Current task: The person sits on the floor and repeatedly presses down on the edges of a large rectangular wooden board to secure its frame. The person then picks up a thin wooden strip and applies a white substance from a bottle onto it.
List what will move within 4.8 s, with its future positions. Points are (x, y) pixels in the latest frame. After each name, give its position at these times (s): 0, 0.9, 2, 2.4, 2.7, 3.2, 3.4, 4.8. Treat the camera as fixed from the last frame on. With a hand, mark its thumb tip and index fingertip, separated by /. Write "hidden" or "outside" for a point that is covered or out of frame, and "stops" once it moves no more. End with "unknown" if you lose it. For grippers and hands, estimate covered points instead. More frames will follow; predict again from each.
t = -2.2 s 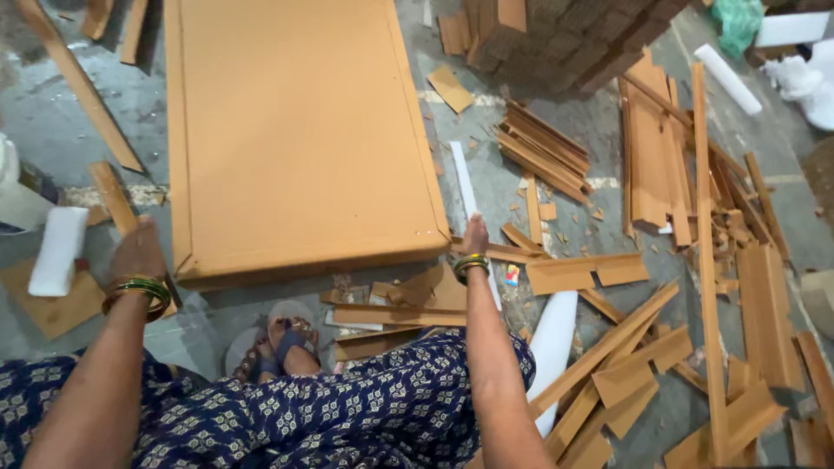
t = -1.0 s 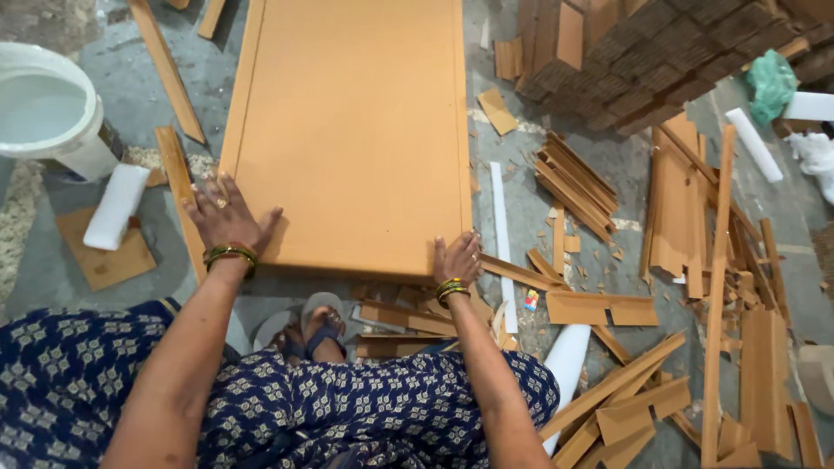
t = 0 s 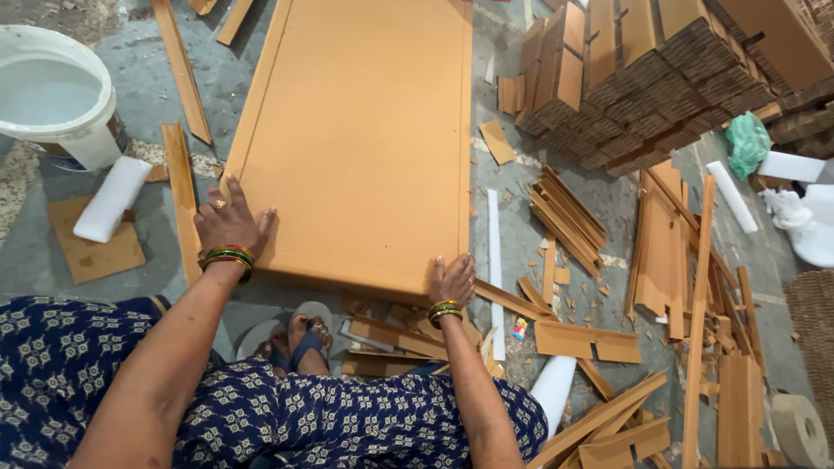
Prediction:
left hand: (272, 212)/(228, 176) (271, 212)/(227, 177) (230, 170)/(219, 177) (233, 173)/(221, 176) (231, 181)/(220, 181) (208, 212)/(199, 221) (208, 199)/(210, 197) (139, 237)/(122, 245)
right hand: (440, 259)/(471, 254) (439, 261)/(470, 255) (461, 222)/(459, 234) (465, 266)/(462, 261) (478, 289)/(472, 291) (463, 278)/(459, 273) (461, 275)/(457, 272) (458, 276)/(469, 269)

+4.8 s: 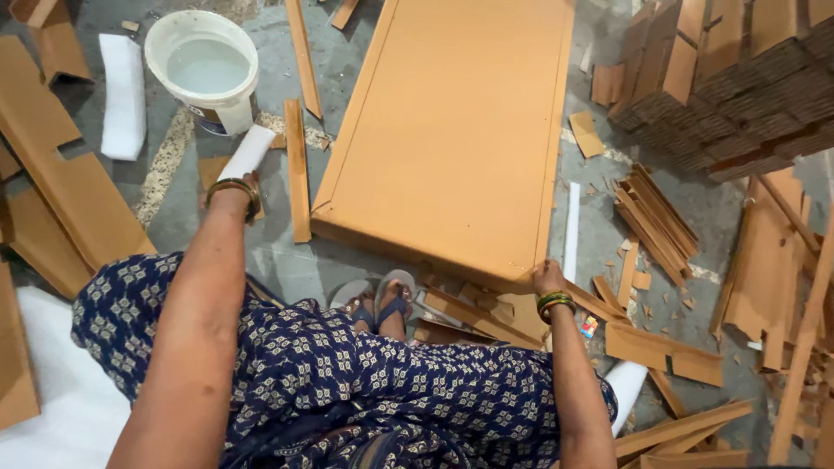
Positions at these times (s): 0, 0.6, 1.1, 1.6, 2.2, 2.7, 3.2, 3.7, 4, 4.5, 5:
short brown angled edge strip: (297, 171) (297, 171) (296, 158) (289, 149) (264, 14) (254, 134) (256, 109) (233, 93) (441, 178) (494, 250) (481, 250)
white foam piece: (245, 156) (245, 156) (245, 156) (245, 156) (245, 156) (246, 142) (301, 127) (371, 109) (575, 165) (615, 226) (528, 258)
left hand: (261, 193)/(247, 199) (264, 194)/(259, 187) (318, 191)/(283, 185) (292, 182)/(280, 176) (302, 120)/(235, 78) (276, 152)/(260, 142) (270, 146)/(259, 133) (259, 115)/(236, 75) (423, 218)/(424, 200) (463, 285)/(462, 270) (454, 291)/(463, 270)
right hand: (533, 262)/(545, 257) (513, 249)/(505, 240) (486, 255)/(488, 244) (489, 255)/(493, 239) (349, 210)/(345, 198) (232, 174)/(255, 140) (217, 158)/(220, 140) (395, 133)/(388, 127) (596, 183)/(611, 156) (607, 233)/(629, 202) (530, 249)/(535, 230)

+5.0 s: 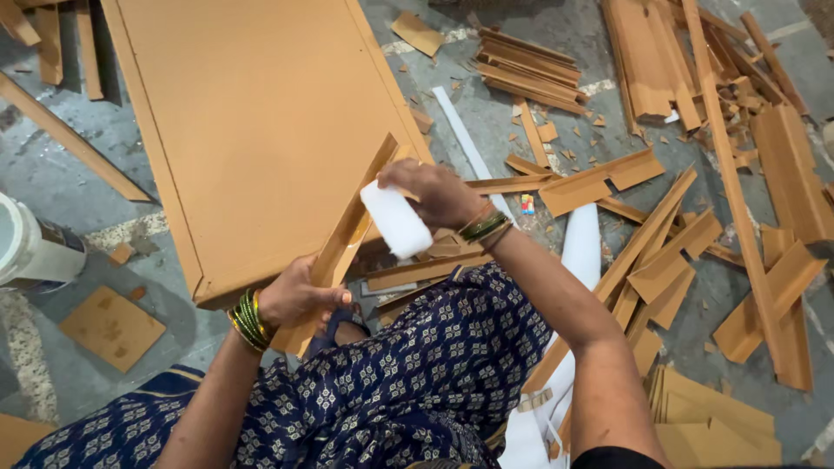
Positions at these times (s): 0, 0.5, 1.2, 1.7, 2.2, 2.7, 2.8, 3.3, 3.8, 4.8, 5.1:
short brown angled edge strip: (339, 248) (327, 242) (343, 234) (346, 249) (344, 253) (349, 247) (348, 244) (353, 248) (350, 249) (330, 231) (340, 240)
white foam piece: (395, 218) (362, 245) (376, 273) (409, 222) (415, 199) (467, 157) (445, 178) (435, 136) (427, 151) (363, 270) (372, 204)
left hand: (347, 297)/(351, 266) (342, 290)/(335, 265) (347, 296)/(353, 266) (350, 314)/(359, 269) (347, 321)/(354, 275) (357, 318)/(357, 272) (358, 311)/(353, 271) (358, 309)/(352, 259) (354, 310)/(341, 260) (348, 301)/(338, 249) (353, 306)/(340, 257)
right hand: (393, 207)/(382, 189) (358, 232)/(345, 206) (370, 262)/(355, 249) (389, 214)/(384, 194) (398, 188)/(395, 167) (435, 157)/(444, 146) (414, 176)/(420, 168) (413, 134)/(422, 132) (408, 154)/(429, 142) (355, 256)/(348, 243) (375, 197)/(380, 182)

